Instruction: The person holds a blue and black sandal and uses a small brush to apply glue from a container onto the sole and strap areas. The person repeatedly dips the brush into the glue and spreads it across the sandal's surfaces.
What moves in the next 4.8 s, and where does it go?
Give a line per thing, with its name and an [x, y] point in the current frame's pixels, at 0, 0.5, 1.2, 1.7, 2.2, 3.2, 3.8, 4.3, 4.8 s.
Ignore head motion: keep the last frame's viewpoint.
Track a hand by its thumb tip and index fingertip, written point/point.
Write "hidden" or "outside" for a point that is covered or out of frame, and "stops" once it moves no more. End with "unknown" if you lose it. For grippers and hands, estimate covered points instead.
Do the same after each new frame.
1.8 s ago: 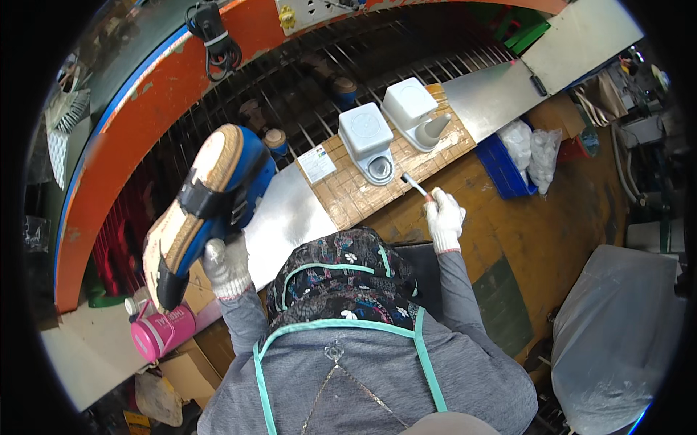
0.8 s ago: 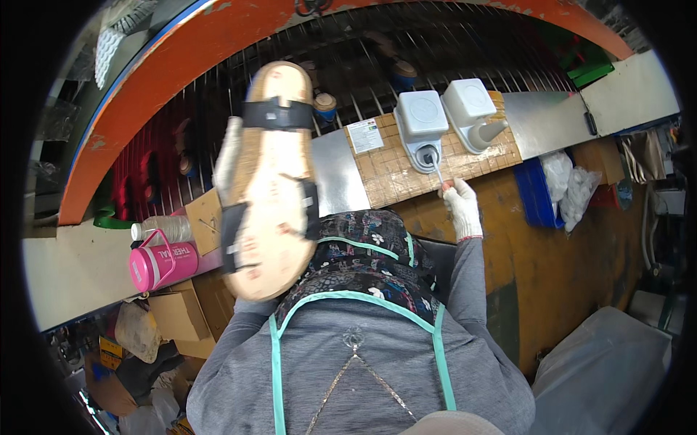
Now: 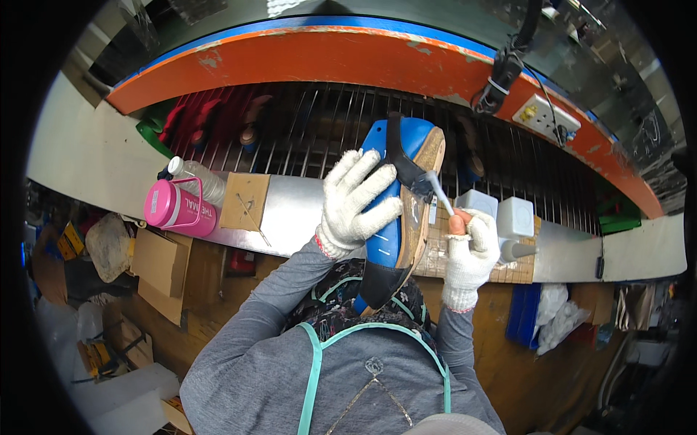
blue and black sandal with cork sole: [399, 212] [385, 208] [389, 210] [390, 214] [390, 216] [391, 218] [388, 208] [377, 199] [370, 197]
small white glue brush: [440, 194] [447, 169] [444, 184] [459, 178] [458, 179] [448, 197] [438, 203] [418, 221] [413, 193]
left hand: [390, 211]/[397, 206] [377, 209]/[384, 208] [380, 208]/[389, 206] [382, 212]/[392, 209] [383, 212]/[396, 211] [385, 213]/[395, 207] [381, 200]/[382, 190] [372, 194]/[374, 189] [360, 194]/[371, 194]
right hand: [449, 219]/[453, 214] [459, 190]/[470, 179] [460, 203]/[469, 194] [473, 197]/[485, 190] [475, 199]/[485, 192] [468, 209]/[477, 199] [451, 219]/[455, 209] [432, 241]/[437, 236] [431, 220]/[444, 212]

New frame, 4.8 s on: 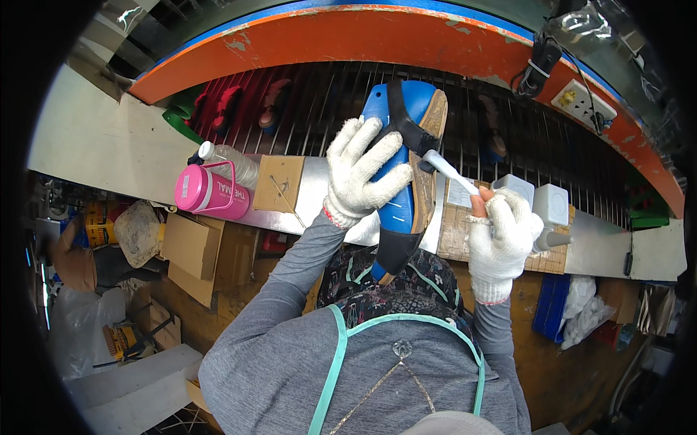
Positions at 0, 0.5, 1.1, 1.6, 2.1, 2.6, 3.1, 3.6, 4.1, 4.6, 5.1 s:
blue and black sandal with cork sole: [408, 177] [407, 176] [406, 174] [398, 176] [397, 172] [384, 170] [380, 168] [385, 168] [387, 166] [392, 164] [400, 159]
small white glue brush: [452, 174] [453, 164] [453, 174] [443, 204] [453, 186] [431, 208] [429, 203] [425, 212] [433, 190] [431, 225] [441, 199]
left hand: [398, 174]/[410, 174] [395, 170]/[406, 168] [398, 168]/[412, 164] [392, 171]/[399, 156] [396, 165]/[389, 147] [380, 164]/[378, 148] [377, 159]/[370, 142] [376, 156]/[371, 137] [379, 155]/[375, 134] [387, 151]/[379, 127] [392, 152]/[387, 125]
right hand: [471, 203]/[483, 195] [473, 188]/[486, 183] [475, 192]/[484, 188] [458, 221]/[463, 214] [461, 214]/[464, 208] [442, 230]/[446, 226] [439, 219]/[442, 215] [432, 235]/[430, 237] [444, 212]/[448, 207] [440, 240]/[443, 234] [453, 220]/[458, 218]

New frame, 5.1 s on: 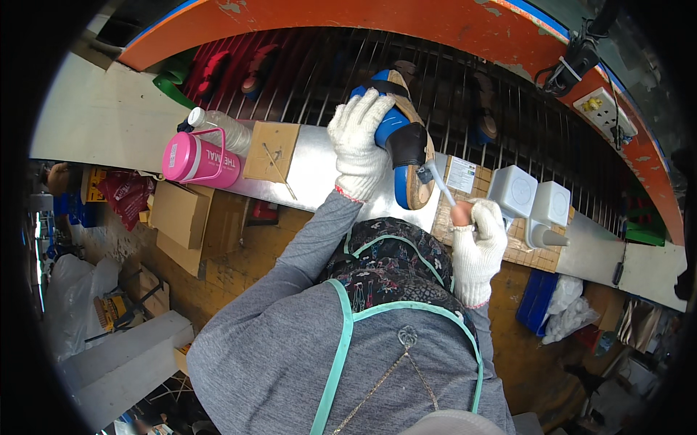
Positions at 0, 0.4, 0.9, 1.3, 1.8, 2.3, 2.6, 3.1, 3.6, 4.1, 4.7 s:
blue and black sandal with cork sole: [401, 137] [407, 140] [424, 164] [437, 177] [447, 205] [397, 183] [375, 170] [410, 174] [429, 190] [417, 183] [425, 176]
small white glue brush: [441, 185] [442, 185] [444, 177] [457, 173] [475, 199] [502, 239] [496, 237] [499, 225] [463, 180] [462, 139] [469, 160]
left hand: [394, 128]/[391, 99] [399, 132]/[397, 102] [417, 177]/[411, 143] [424, 232]/[444, 192] [431, 260]/[454, 226] [358, 151]/[407, 137] [360, 146]/[397, 147] [382, 124]/[418, 138] [419, 166]/[432, 160] [416, 167]/[423, 153] [410, 128]/[433, 136]
right hand: [452, 209]/[457, 207] [450, 206]/[456, 199] [453, 195]/[460, 185] [465, 189]/[470, 177] [489, 209]/[494, 197] [504, 257]/[504, 263] [496, 251]/[498, 254] [500, 241]/[503, 239] [471, 202]/[480, 194] [476, 163]/[485, 155] [483, 175]/[491, 168]

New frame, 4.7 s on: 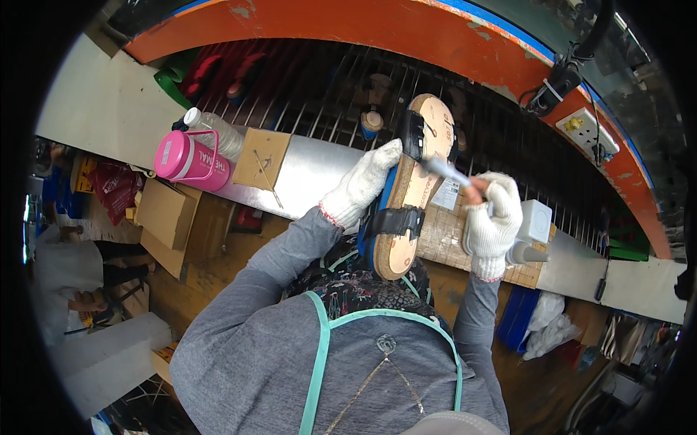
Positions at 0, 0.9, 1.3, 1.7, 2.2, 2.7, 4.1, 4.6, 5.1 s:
blue and black sandal with cork sole: [407, 187] [389, 179] [380, 168] [371, 165] [364, 172] [328, 180] [341, 187] [344, 218] [349, 224]
small white glue brush: [451, 174] [426, 167] [413, 189] [408, 203] [404, 207] [391, 200] [381, 206] [368, 203] [374, 199]
left hand: [396, 141]/[417, 150] [378, 140]/[398, 149] [367, 128]/[386, 132] [359, 116]/[380, 127] [349, 122]/[372, 129] [317, 139]/[330, 140] [333, 139]/[351, 151] [372, 200]/[404, 193] [379, 191]/[416, 225]
right hand: [463, 188]/[472, 182] [439, 186]/[449, 180] [428, 205]/[437, 196] [423, 218]/[433, 207] [424, 218]/[428, 208] [403, 212]/[410, 208] [398, 213]/[403, 201] [389, 201]/[389, 185] [398, 183]/[397, 171]

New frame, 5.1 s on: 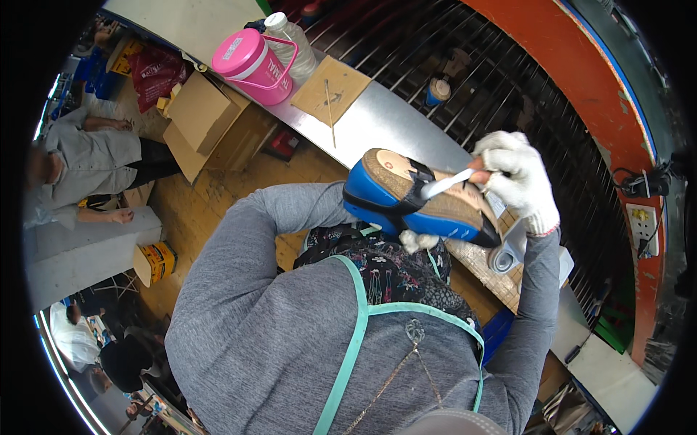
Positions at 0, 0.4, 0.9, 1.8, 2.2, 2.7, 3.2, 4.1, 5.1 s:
blue and black sandal with cork sole: [419, 200] [410, 132] [394, 114] [369, 33] [363, 42] hidden hidden hidden hidden
small white glue brush: [446, 183] [412, 171] [438, 131] [448, 79] [472, 86] [492, 249] [501, 270] [533, 253] [537, 172]
blue and black sandal with cork sole: [445, 78] [445, 78] [445, 78] [431, 70] [444, 75] [445, 171] [484, 170] [510, 244] [508, 185]
left hand: [451, 176]/[472, 225] [403, 92]/[430, 99] [393, 120]/[414, 114] [352, 42]/[360, 45] [389, 81]/[396, 94] [422, 173]/[434, 168] [429, 158]/[457, 119] [476, 201]/[500, 188] [467, 169]/[484, 167]
right hand: [477, 180]/[480, 166] [445, 185]/[453, 184] [455, 145]/[462, 146] [428, 89]/[443, 94] [456, 102]/[466, 99] [482, 257]/[483, 256] [495, 286]/[497, 288] [524, 273]/[531, 270] [546, 195]/[558, 191]

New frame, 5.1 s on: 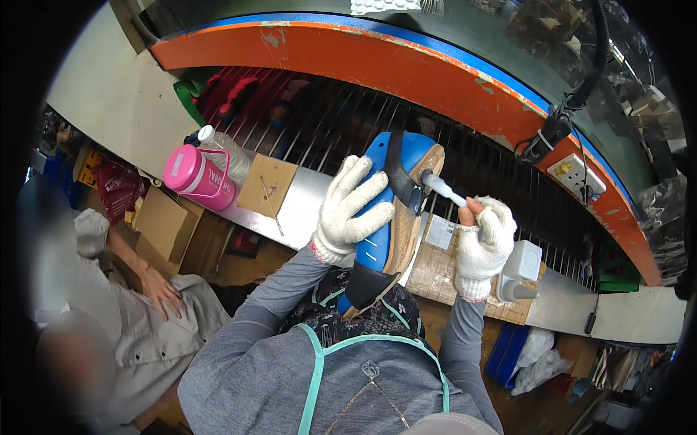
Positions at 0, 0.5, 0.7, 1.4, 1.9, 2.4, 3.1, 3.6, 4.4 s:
small white glue brush: [446, 191] [454, 185] [453, 192] [452, 199] [431, 207] [427, 198] [412, 241] [420, 222] [411, 219]
blue and black sandal with cork sole: [390, 221] [394, 213] [398, 211] [400, 210] [386, 207] [380, 206] [379, 204] [384, 200] [377, 196]
left hand: [383, 217]/[390, 211] [384, 205]/[396, 204] [387, 204]/[401, 201] [398, 203]/[399, 187] [379, 201]/[387, 193] [372, 198]/[381, 190] [377, 196]/[377, 176] [383, 191]/[378, 166] [374, 185]/[370, 160]
right hand: [463, 206]/[472, 197] [467, 204]/[476, 194] [468, 211]/[477, 201] [464, 218]/[469, 209] [445, 231]/[454, 223] [444, 219]/[456, 210] [425, 258]/[431, 250] [427, 246]/[426, 244] [421, 240]/[425, 235]

